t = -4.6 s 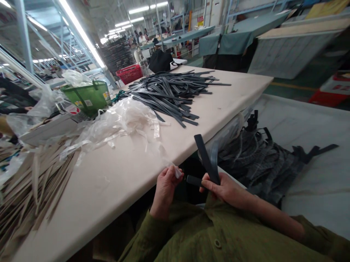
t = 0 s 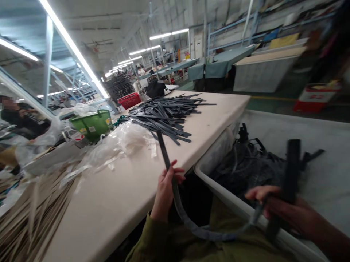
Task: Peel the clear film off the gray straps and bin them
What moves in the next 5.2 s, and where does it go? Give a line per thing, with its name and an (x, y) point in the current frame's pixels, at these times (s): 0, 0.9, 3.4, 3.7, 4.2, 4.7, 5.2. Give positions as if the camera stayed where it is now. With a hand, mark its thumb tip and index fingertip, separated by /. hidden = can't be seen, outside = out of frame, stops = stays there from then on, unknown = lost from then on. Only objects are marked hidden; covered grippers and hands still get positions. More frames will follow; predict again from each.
gray strap: (200, 231) (246, 192) hidden hidden hidden hidden hidden
gray strap: hidden (276, 168) hidden hidden (238, 181) (181, 206) (191, 190)
gray strap: hidden hidden hidden hidden (231, 157) (190, 194) (202, 184)
clear film sleeve: (200, 231) (246, 192) hidden hidden hidden hidden hidden

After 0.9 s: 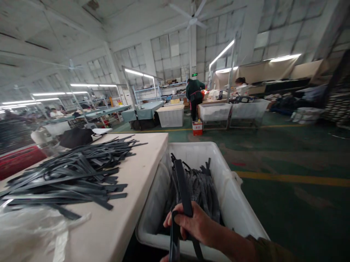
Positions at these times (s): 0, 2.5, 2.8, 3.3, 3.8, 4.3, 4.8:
gray strap: (185, 195) hidden hidden (174, 220) outside outside outside
gray strap: hidden hidden hidden (163, 196) outside (141, 259) (137, 239)
clear film sleeve: hidden (61, 243) (61, 243) (61, 243) (61, 243) (58, 240) outside
right hand: (173, 214)/(168, 223) (196, 202)/(196, 202) (193, 231)/(193, 228) (169, 235)/(174, 244) outside outside outside

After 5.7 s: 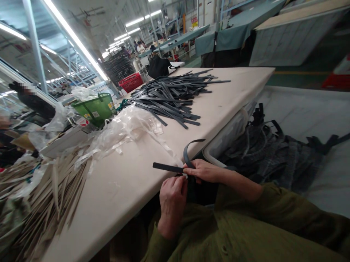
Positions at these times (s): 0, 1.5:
gray strap: (179, 170) (217, 176)
gray strap: (188, 159) (240, 163)
left hand: (184, 181)/(187, 179) (185, 160)/(185, 165)
right hand: (182, 172)/(184, 176) (226, 183)/(227, 191)

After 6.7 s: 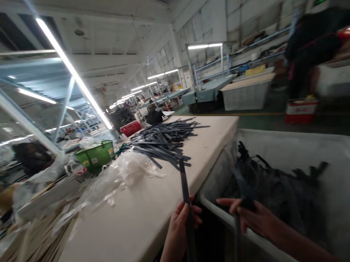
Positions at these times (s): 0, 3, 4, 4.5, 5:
gray strap: (244, 193) (241, 206) (193, 212) (210, 207) (182, 191)
clear film sleeve: hidden (156, 174) (156, 174) (153, 170) (156, 189)
right hand: (238, 206)/(232, 217) (247, 218)/(252, 228) (191, 216)/(193, 240) (209, 208)/(208, 231) (175, 194)/(176, 210)

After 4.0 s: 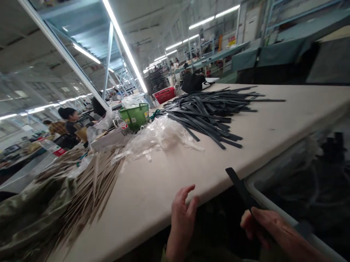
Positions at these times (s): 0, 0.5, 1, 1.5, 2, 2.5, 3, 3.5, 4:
gray strap: (249, 202) (273, 205) (234, 175) (221, 169) (226, 169) (226, 170) (255, 217) (245, 213) (246, 215)
clear film sleeve: (194, 146) (191, 142) (200, 163) (207, 164) (212, 166) (212, 162) (204, 161) (204, 163) (204, 165)
left hand: (196, 195)/(196, 186) (203, 152)/(205, 154) (210, 190)/(217, 187) (208, 190)/(207, 184) (222, 185)/(221, 185) (236, 193)/(235, 197) (221, 178)/(219, 183) (223, 181)/(221, 186) (227, 193)/(227, 196)
right hand: (247, 207)/(240, 226) (274, 207)/(259, 225) (226, 176)/(220, 189) (211, 179)/(213, 181) (221, 180)/(220, 183) (223, 176)/(223, 181) (250, 216)/(254, 247) (239, 221)/(255, 252) (256, 232)/(263, 248)

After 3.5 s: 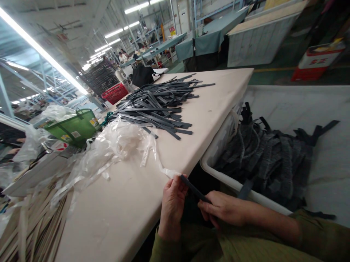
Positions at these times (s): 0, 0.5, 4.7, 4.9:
gray strap: (200, 196) (201, 197) (200, 247) (214, 239)
clear film sleeve: (159, 163) (159, 165) (200, 261) (223, 258)
left hand: (178, 175)/(180, 178) (184, 184)/(186, 184) (163, 178)/(169, 170) (208, 192)/(217, 190)
right hand: (196, 206)/(212, 226) (209, 209)/(217, 218) unknown

